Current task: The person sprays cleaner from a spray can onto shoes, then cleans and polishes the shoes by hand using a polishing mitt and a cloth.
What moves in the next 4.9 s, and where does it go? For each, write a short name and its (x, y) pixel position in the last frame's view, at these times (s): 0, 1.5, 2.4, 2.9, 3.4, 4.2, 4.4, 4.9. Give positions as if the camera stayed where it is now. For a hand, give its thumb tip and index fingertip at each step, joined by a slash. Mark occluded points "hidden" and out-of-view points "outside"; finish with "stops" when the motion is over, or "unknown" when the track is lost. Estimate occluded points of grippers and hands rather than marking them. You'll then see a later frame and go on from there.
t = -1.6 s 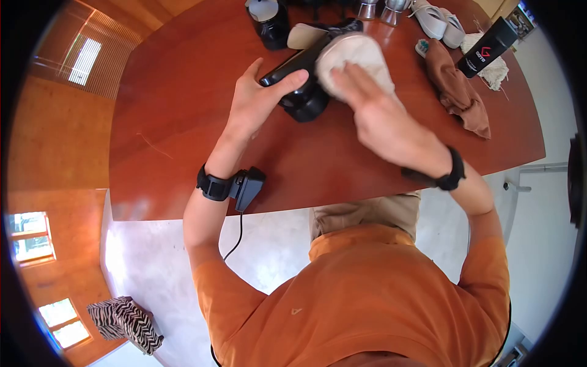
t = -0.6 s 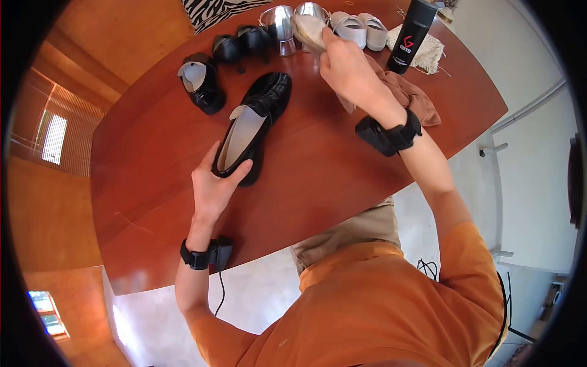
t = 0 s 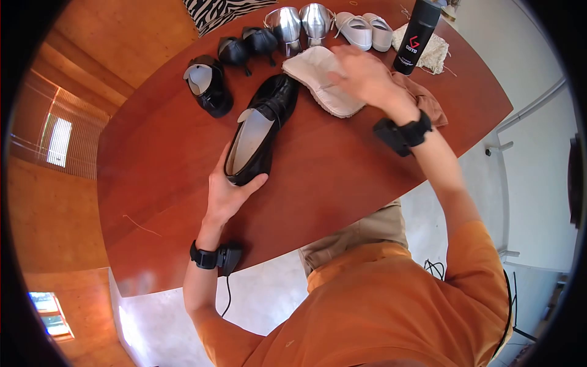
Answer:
black leather loafer: (261, 127) (251, 146) (249, 163) (249, 160) (225, 142) (260, 102) (252, 122) (272, 95)
brown cloth: (420, 97) (315, 128) (290, 159) (305, 146) (292, 158) (260, 152) (257, 153) (259, 141)
left hand: (267, 177)/(237, 142) (244, 191)/(226, 146) (233, 192)/(200, 133) (234, 191)/(202, 134) (218, 154)/(212, 148) (264, 174)/(249, 139) (258, 181)/(241, 142) (253, 184)/(246, 146)
right hand: (332, 74)/(339, 57) (291, 95)/(286, 87) (261, 137)/(244, 136) (268, 99)/(252, 94) (284, 115)/(278, 97) (279, 184)/(266, 172) (296, 176)/(275, 159) (274, 146)/(270, 139)

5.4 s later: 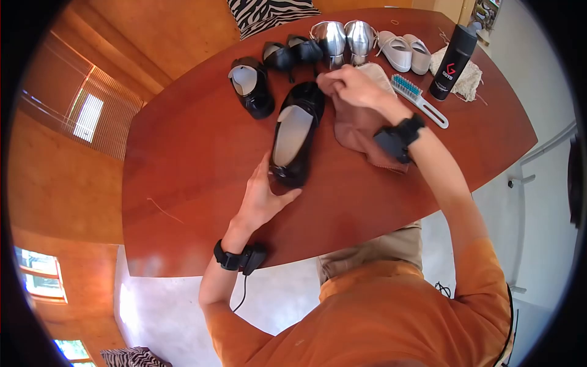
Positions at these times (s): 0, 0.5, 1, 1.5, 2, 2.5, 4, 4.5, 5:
black leather loafer: (297, 131) (299, 133) (288, 140) (270, 147) (199, 117) (218, 105) hidden hidden (271, 123)
brown cloth: (358, 124) (345, 127) (344, 142) (327, 120) (369, 138) (379, 142) (405, 115) stops
left hand: (296, 191)/(272, 149) (305, 183)/(278, 145) (295, 171)/(279, 152) (257, 168)/(262, 147) (204, 133)/(199, 131) (233, 115)/(206, 119) (312, 205)/(310, 198) (301, 162)/(283, 136) (333, 162)/(335, 148)
right hand: (336, 85)/(323, 82) (315, 84)/(306, 78) (322, 108)/(312, 98) (328, 124)/(316, 92) (374, 85)/(358, 58) (379, 126)/(368, 122) (391, 220)/(379, 201) (389, 227)/(381, 203) (421, 228)/(425, 211)

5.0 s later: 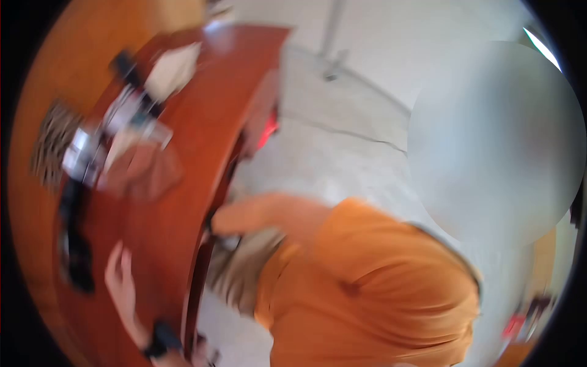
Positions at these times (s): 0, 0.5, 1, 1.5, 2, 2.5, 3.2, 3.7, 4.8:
black oblong shoe brush: hidden (199, 267) (158, 241) (146, 207) stops
small black box with cables: hidden hidden hidden hidden hidden hidden hidden (304, 287) (291, 291)
left hand: (123, 257)/(121, 245) (124, 270)/(120, 257) (125, 317)/(122, 303) outside (316, 288)/(320, 284) (316, 248)/(315, 242) (337, 223)/(339, 221) (320, 270)/(321, 266) (305, 285)/(307, 279)
right hand: (230, 219)/(220, 205) (225, 268)/(217, 262) (162, 234)/(138, 229) (147, 233)/(127, 231) (160, 186)/(149, 182) (131, 197)/(127, 188) (123, 211)/(119, 206) (122, 216)/(118, 215) (131, 248)/(131, 246)

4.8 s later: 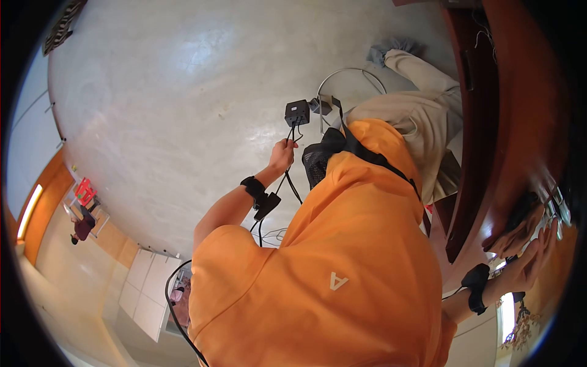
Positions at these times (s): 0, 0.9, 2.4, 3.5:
small black box with cables: (297, 113) (306, 120) (305, 117) (314, 117)
left hand: (290, 139)/(295, 147) (308, 148)/(313, 156) (313, 154)/(318, 160) (325, 145)/(326, 158)
right hand: (539, 241)/(543, 225) (443, 122)/(436, 104) (450, 73)/(443, 64) unknown

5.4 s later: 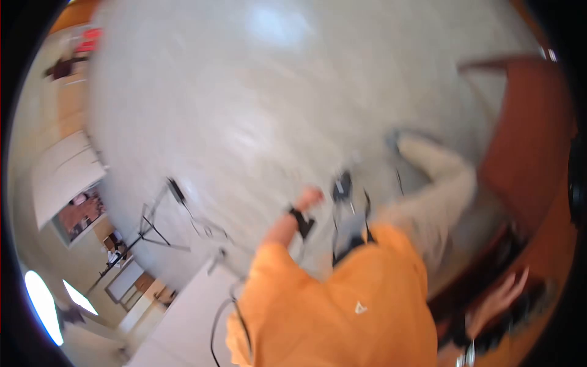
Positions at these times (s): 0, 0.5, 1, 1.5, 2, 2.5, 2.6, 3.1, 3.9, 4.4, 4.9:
small black box with cables: (342, 188) (343, 194) (344, 192) (345, 190) (344, 194) (344, 194) (344, 192) (334, 193) (324, 190) (328, 186) (330, 176)
left hand: (320, 197)/(320, 197) (326, 178)/(328, 179) (344, 207)/(338, 212) (348, 208)/(346, 214) (348, 211)/(345, 213) (345, 211)/(344, 213) (345, 210)/(344, 212) (329, 210)/(329, 214) (314, 211)/(318, 211) (320, 203)/(325, 205) (328, 190)/(329, 192)

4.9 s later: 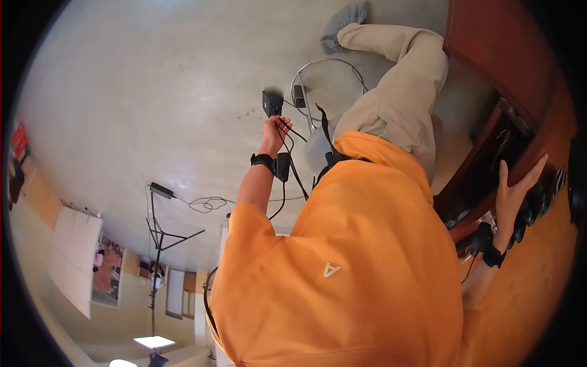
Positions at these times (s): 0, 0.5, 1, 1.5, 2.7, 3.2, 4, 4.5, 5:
left hand: (276, 116)/(278, 118) (275, 112)/(278, 109) (272, 117)/(273, 113) (274, 113)/(276, 111) (419, 113)/(424, 101) unknown

